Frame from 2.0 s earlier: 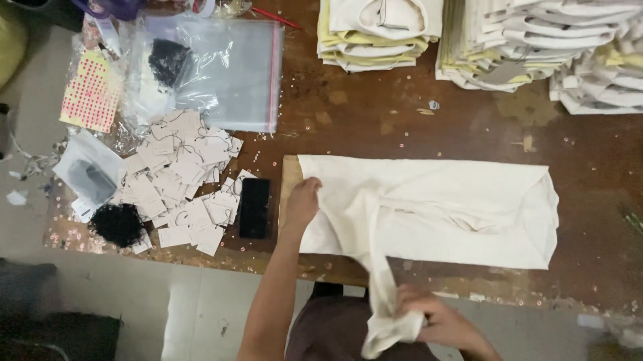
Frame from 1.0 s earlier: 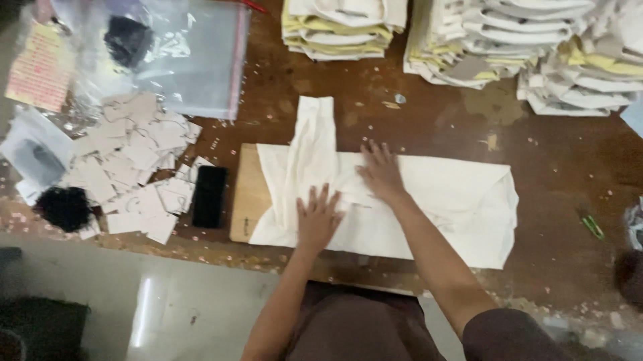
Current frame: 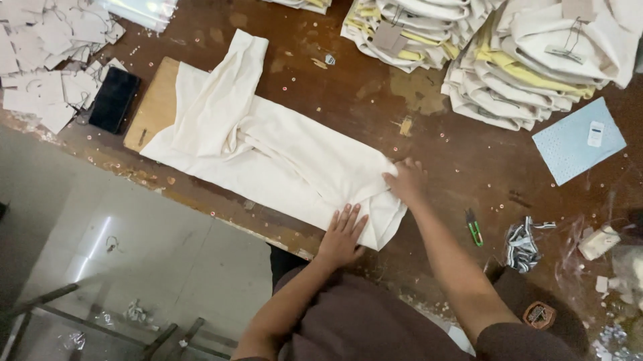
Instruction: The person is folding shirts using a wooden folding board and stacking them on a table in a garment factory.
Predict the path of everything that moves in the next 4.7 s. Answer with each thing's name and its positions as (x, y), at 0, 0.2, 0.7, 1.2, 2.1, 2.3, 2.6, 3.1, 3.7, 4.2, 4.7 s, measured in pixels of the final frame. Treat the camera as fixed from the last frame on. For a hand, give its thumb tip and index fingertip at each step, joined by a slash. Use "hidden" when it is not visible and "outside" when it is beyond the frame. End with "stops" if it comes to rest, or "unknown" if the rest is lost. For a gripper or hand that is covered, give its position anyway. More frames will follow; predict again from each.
cream long-sleeved shirt: (281, 160) (277, 155) (241, 142) (190, 118) (167, 93) (182, 112) (188, 130) (202, 124) (195, 115) (162, 70) (172, 71)
wooden folding board: (156, 103) (156, 103) (156, 103) (156, 103) (178, 79) (250, 158) (245, 185) (272, 162) (363, 150) stops
left hand: (365, 247)/(367, 216) (355, 233)/(368, 213) (304, 217)/(270, 203) (159, 158)/(174, 160) (125, 148)/(119, 157) (163, 187)/(165, 183) (175, 184)/(176, 184) (185, 176)/(189, 177) (169, 156)/(172, 162) (76, 39)/(70, 24) (69, 6)/(77, 5)
right hand: (383, 174)/(394, 168) (372, 163)/(373, 161) (347, 187)/(329, 173) (176, 104)/(184, 106) (206, 56)/(207, 48) (238, 81)/(231, 75) (237, 123)/(232, 120) (266, 173)/(268, 173) (260, 127)/(272, 103) (142, 87)/(156, 67) (156, 91)/(167, 71)

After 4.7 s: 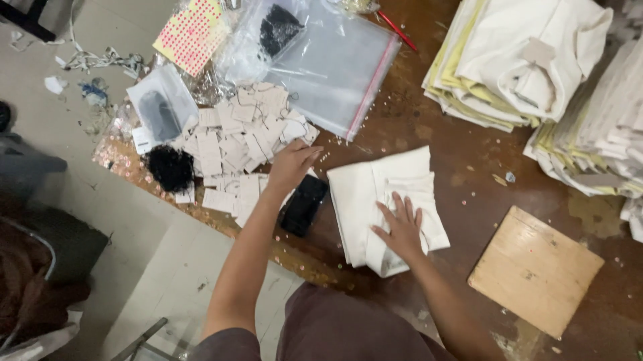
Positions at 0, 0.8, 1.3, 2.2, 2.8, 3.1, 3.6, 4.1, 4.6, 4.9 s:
cream long-sleeved shirt: (387, 208) (400, 217) (397, 216) (401, 241) (409, 246) (412, 251) (412, 249) (414, 253) (411, 247) (409, 243)
paper hang tag with string: (304, 152) (477, 320) (456, 315) (414, 325) (411, 321) (404, 310) (411, 323) (413, 325) (411, 322) (404, 306)
left hand: (317, 155)/(321, 152) (400, 266)/(404, 249) (391, 264)/(390, 254) (400, 283)/(401, 281) (403, 276)/(397, 255) (412, 298)/(420, 279) (410, 298)/(418, 282) (411, 300)/(420, 285) (412, 294)/(413, 279) (381, 275)/(374, 264)
right hand: (372, 227)/(378, 204) (467, 286)/(469, 286) (408, 285)/(405, 282) (402, 297)/(402, 282) (403, 321)/(405, 309) (410, 297)/(405, 287) (409, 289)/(406, 285) (410, 289)/(407, 284) (411, 293)/(407, 286) (396, 309)/(405, 301)

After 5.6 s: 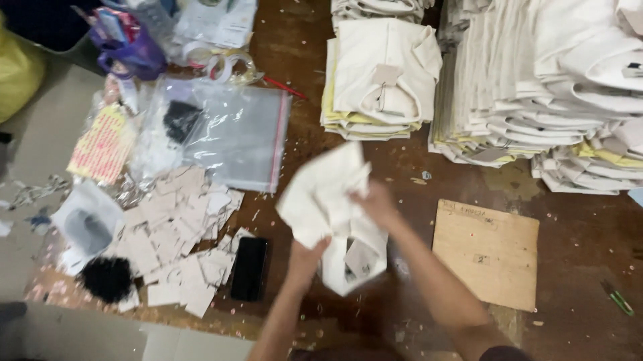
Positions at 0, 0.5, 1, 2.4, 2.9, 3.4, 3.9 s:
cream long-sleeved shirt: (332, 216) (384, 77) (384, 70) stops
paper hang tag with string: (360, 258) (389, 87) stops
cream long-sleeved shirt: hidden hidden hidden outside outside outside (441, 288)
left hand: (331, 236)/(311, 225) (368, 67)/(339, 70) (325, 226)/(310, 210) outside outside outside (300, 350)/(303, 333)
right hand: (344, 195)/(354, 194) (406, 62)/(419, 61) (386, 203)/(396, 187) outside outside outside (354, 222)/(352, 206)

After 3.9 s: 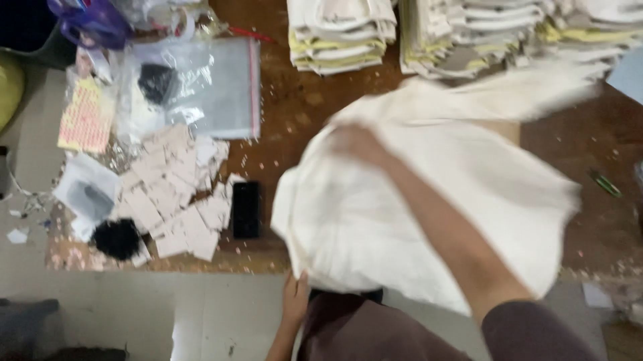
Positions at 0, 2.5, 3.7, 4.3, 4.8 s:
wooden folding board: (505, 132) (469, 179) (293, 189) stops
cream long-sleeved shirt: (427, 201) (407, 172) (408, 177) (415, 200) (415, 173)
left hand: (303, 272)/(305, 260) (339, 159)/(328, 143) (261, 275)/(254, 267) (311, 297)/(297, 283) (285, 225)/(279, 216)
right hand: (335, 149)/(330, 135) (525, 190)/(523, 194) (442, 266)/(448, 261) (480, 289)/(477, 275) (464, 248)/(470, 238)

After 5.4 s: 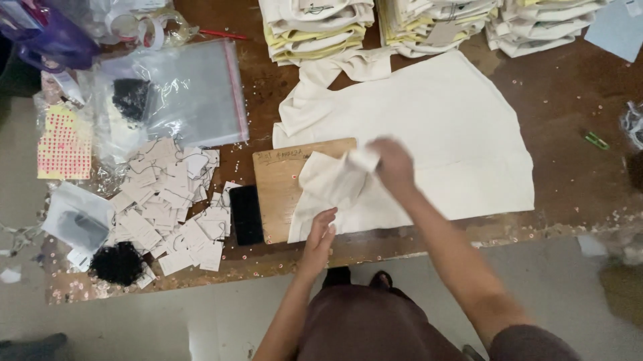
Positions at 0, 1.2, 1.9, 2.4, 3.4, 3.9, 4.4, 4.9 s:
cream long-sleeved shirt: (412, 150) (405, 143) (402, 174) (407, 174) (421, 172) (422, 182) (399, 179) (364, 188)
left hand: (334, 224)/(339, 215) (315, 123)/(297, 126) (329, 208)/(320, 195) (314, 209)/(317, 200) (486, 191)/(490, 170) (527, 213)/(513, 189) (471, 210)/(458, 210) (418, 207)/(408, 205)
right hand: (378, 164)/(371, 153) (481, 93)/(485, 86) (331, 113)/(340, 109) (330, 161)/(328, 140) (553, 155)/(556, 150) (514, 135)/(512, 120) (490, 162)/(474, 157) (398, 179)/(392, 178)

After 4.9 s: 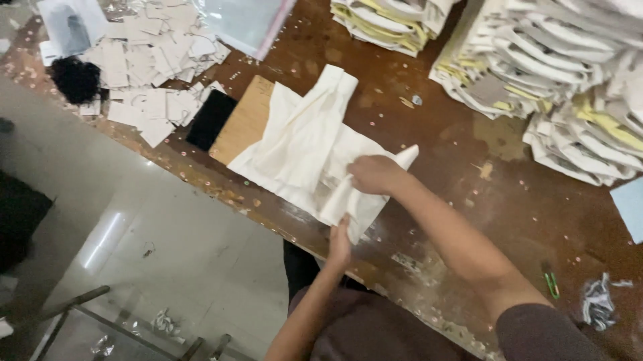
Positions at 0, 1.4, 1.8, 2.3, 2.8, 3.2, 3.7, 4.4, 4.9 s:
wooden folding board: (243, 120) (318, 222) (363, 202) (451, 191) stops
cream long-sleeved shirt: (316, 160) (289, 158) (301, 151) (291, 141) (240, 97) (239, 92) (239, 99) (269, 121) (266, 131)
paper hang tag with string: hidden hidden hidden hidden hidden (150, 41) (253, 140) (343, 221) (287, 210)
left hand: (348, 208)/(345, 205) (273, 212)/(265, 210) (285, 203)/(285, 204) (277, 187)/(274, 196) (160, 59)/(151, 68) (164, 49)/(156, 52) (242, 141)/(242, 128) (274, 187)/(275, 172) (277, 191)/(285, 175)
right hand: (355, 179)/(352, 176) (346, 184)/(346, 180) (375, 225)/(375, 225) (386, 182)/(410, 169) (237, 128)/(253, 108) (235, 123)/(252, 103) (272, 154)/(283, 146) (351, 185)/(352, 196) (292, 190)/(288, 188)

